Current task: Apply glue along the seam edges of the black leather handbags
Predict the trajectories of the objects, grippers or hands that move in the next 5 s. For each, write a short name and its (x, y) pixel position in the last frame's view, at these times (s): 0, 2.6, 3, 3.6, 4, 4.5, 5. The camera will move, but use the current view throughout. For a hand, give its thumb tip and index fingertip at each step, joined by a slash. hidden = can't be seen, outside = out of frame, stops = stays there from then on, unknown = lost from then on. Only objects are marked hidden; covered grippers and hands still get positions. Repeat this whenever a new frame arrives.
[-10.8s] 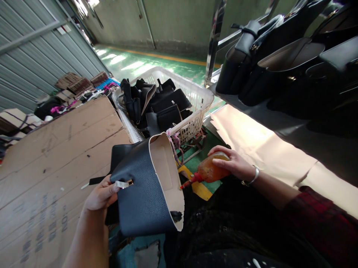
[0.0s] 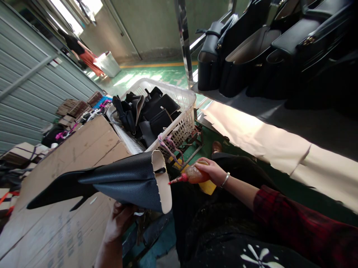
black leather handbag: (120, 182) (123, 228) (127, 214) (129, 222) stops
glue squeeze bottle with red nozzle: (196, 173) (186, 201) (203, 169) (182, 166) (182, 168) (184, 175) (184, 163)
left hand: (138, 206)/(132, 210) (99, 266)/(103, 253) (120, 255)/(110, 247) (114, 250)/(114, 248) stops
right hand: (195, 165)/(196, 165) (188, 183)/(176, 192) (204, 157)/(200, 159) (182, 157)/(185, 156) (180, 159)/(184, 158) (180, 166)/(184, 165) (182, 155)/(185, 155)

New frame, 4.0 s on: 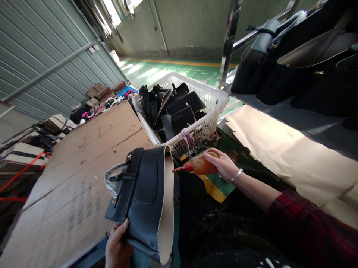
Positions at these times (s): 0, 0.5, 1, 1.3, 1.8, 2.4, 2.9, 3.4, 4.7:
black leather handbag: (143, 201) (143, 200) (143, 199) (143, 200) (142, 199) (143, 197) (143, 195) hidden (145, 193)
glue squeeze bottle with red nozzle: (202, 164) (204, 171) (204, 160) (205, 160) (203, 167) (206, 178) (207, 184) (207, 181) (210, 196)
right hand: (203, 154)/(205, 155) (203, 161)/(204, 162) (205, 152)/(206, 153) (207, 151)/(208, 152) (203, 157)/(205, 158) (205, 167)/(206, 168) (206, 172)/(207, 172) (206, 170)/(207, 170) (209, 183)/(209, 183)

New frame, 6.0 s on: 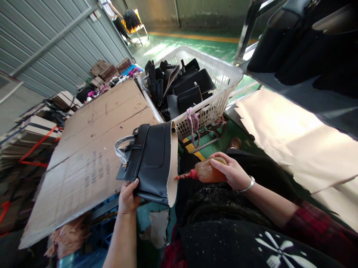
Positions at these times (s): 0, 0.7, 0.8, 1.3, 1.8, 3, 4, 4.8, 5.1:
black leather handbag: (150, 162) (151, 162) (151, 162) (149, 160) hidden (150, 150) stops
glue squeeze bottle with red nozzle: (210, 171) (213, 177) (213, 177) (217, 176) (222, 161) (210, 163) (212, 163) (212, 162) (212, 165)
left hand: (139, 179)/(139, 175) (141, 179)/(140, 176) (141, 179)/(140, 176) (137, 183)/(133, 182) unknown
right hand: (210, 160)/(211, 160) (212, 167)/(213, 167) (213, 168)/(213, 167) (220, 162)/(216, 166) (228, 148)/(219, 151) (212, 150)/(211, 154) (212, 151)/(212, 155) (213, 150)/(213, 154) (212, 154)/(212, 158)

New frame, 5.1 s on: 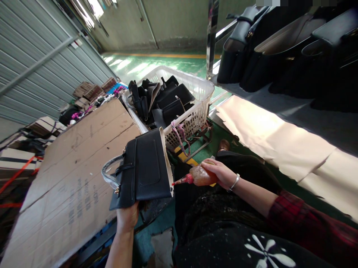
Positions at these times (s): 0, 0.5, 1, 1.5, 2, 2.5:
black leather handbag: (142, 169) (144, 170) (148, 171) (147, 170) (130, 149) (119, 175)
glue squeeze bottle with red nozzle: (202, 175) (206, 176) (189, 179) (189, 178) (193, 167) (214, 160)
left hand: (143, 190)/(131, 180) (144, 191)/(131, 181) (150, 204)/(140, 188) (97, 180)/(101, 177) (93, 161)/(96, 161) (93, 193)/(91, 197)
right hand: (200, 164)/(202, 167) (206, 164)/(202, 168) (194, 164)/(181, 168) (193, 161)/(179, 165) (202, 152)/(188, 154) (221, 148)/(215, 151)

